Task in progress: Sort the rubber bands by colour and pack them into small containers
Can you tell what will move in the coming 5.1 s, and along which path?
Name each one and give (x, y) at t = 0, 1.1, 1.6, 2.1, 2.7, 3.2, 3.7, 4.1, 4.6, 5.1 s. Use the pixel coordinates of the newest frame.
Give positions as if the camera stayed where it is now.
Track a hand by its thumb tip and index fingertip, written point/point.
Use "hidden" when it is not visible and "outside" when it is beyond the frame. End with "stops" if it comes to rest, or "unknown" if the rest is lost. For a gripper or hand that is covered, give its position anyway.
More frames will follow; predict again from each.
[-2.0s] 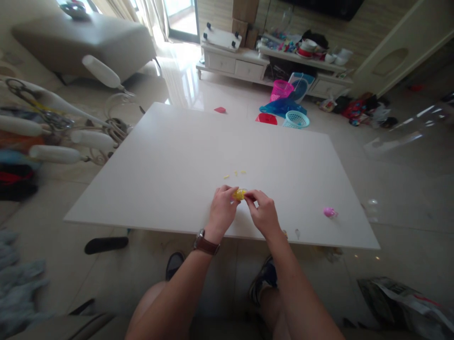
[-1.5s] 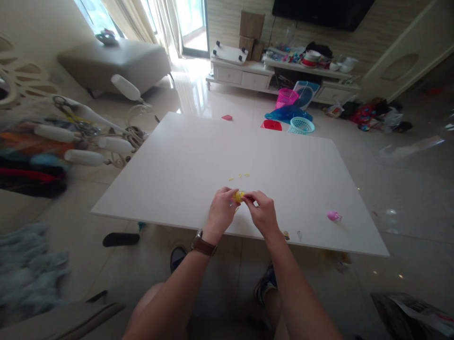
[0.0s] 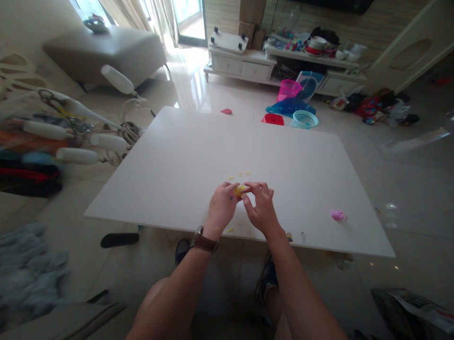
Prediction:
clear stacking container of rubber bands: (239, 191) (228, 185) (231, 189) (233, 188) (220, 183) (214, 185) (218, 186) (219, 185) (221, 182) (222, 182)
single yellow rubber band: (231, 230) (228, 229) (246, 190) hidden hidden hidden hidden hidden hidden hidden
small bunch of yellow rubber bands: (240, 175) (240, 175) (240, 175) (240, 175) (236, 176) (232, 177) (222, 179) (219, 180) hidden hidden
left hand: (239, 195)/(244, 186) (229, 191)/(229, 181) (230, 194)/(233, 183) (233, 196)/(235, 186) (220, 191)/(221, 182) (215, 191)/(215, 182) (219, 192)/(220, 184) (223, 191)/(225, 180) (225, 188)/(226, 175) (225, 186)/(226, 175)
right hand: (245, 196)/(241, 186) (235, 226)/(232, 228) (249, 189)/(249, 190) (254, 186)/(252, 184) (233, 183)/(243, 172) (233, 177)/(230, 179) (218, 176)/(221, 178) (221, 180)/(216, 185) (222, 178)/(220, 183) (226, 184)/(217, 179)

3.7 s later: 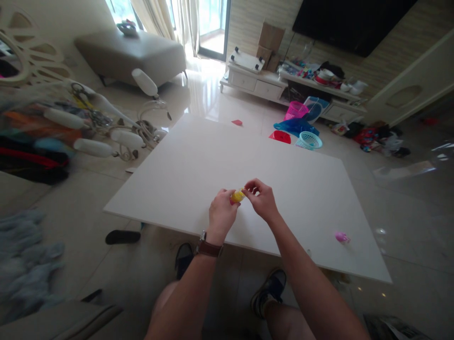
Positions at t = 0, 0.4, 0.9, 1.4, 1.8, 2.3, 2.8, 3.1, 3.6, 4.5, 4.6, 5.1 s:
clear stacking container of rubber bands: (237, 196) (239, 196) (242, 194) (243, 194) (244, 194) (243, 196) (244, 194) (244, 195) (251, 198) (253, 202) (255, 204) (253, 201)
pink container lid: (341, 237) (341, 237) (341, 237) (341, 237) (341, 237) (341, 237) (341, 237) (341, 237) (335, 230) (265, 199) (267, 202) (265, 197)
left hand: (238, 203)/(239, 194) (242, 202)/(245, 192) (245, 199)/(248, 188) (247, 198)/(248, 187) (246, 198)/(249, 189) (242, 201)/(251, 193) (246, 200)/(249, 190) (245, 200)/(248, 190) (252, 204)/(255, 194) (255, 209)/(261, 197) (257, 210)/(263, 198) (256, 207)/(260, 193)
right hand: (241, 188)/(243, 190) (246, 193)/(240, 196) (249, 191)/(246, 195) (252, 197)/(244, 191) (249, 200)/(244, 197) (243, 202)/(244, 205) (277, 183)/(272, 182) (346, 218)/(347, 219) (331, 231)/(331, 226) (265, 201)/(265, 200) (267, 193)/(270, 206) (272, 210)/(264, 188)

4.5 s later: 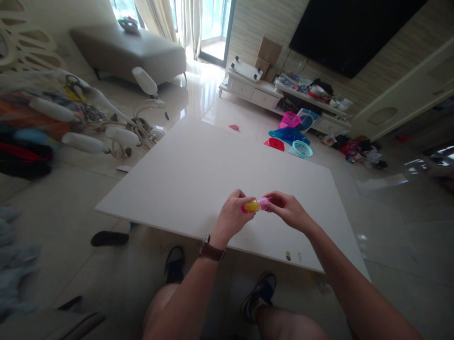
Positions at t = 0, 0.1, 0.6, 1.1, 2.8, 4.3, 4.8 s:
clear stacking container of rubber bands: (250, 206) (253, 208) (251, 205) (252, 206) (287, 186) stops
pink container lid: (264, 203) (266, 206) (264, 201) (265, 201) (293, 179) stops
white table: (244, 187) (244, 187) (244, 187) (244, 187) (253, 188) (251, 181) (256, 179)
left hand: (253, 212)/(259, 201) (255, 213)/(261, 202) (253, 210)/(258, 198) (258, 212)/(260, 201) (162, 199)/(138, 199) (160, 196)/(141, 196) (164, 192)/(145, 192)
right hand: (263, 205)/(263, 204) (265, 197)/(267, 210) (270, 213)/(263, 192) (262, 200)/(261, 202) (328, 259)/(341, 254) unknown

